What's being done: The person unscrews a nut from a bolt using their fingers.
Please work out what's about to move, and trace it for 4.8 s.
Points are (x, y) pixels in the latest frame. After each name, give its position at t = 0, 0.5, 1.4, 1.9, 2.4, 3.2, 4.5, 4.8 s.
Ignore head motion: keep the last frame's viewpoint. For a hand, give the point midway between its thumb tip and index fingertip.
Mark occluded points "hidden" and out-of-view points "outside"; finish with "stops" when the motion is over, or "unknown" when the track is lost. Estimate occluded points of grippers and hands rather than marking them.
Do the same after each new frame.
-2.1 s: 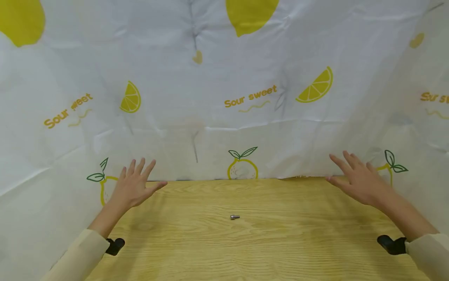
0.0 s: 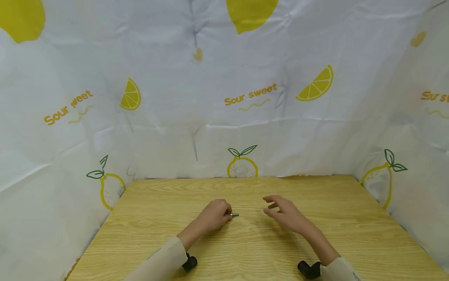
silver metal bolt: (234, 215) (234, 213) (243, 199) stops
small silver nut: (233, 215) (232, 213) (241, 199) (244, 199) stops
left hand: (238, 219) (238, 215) (247, 203) (251, 202) stops
right hand: (269, 205) (266, 205) (255, 195) (250, 202) stops

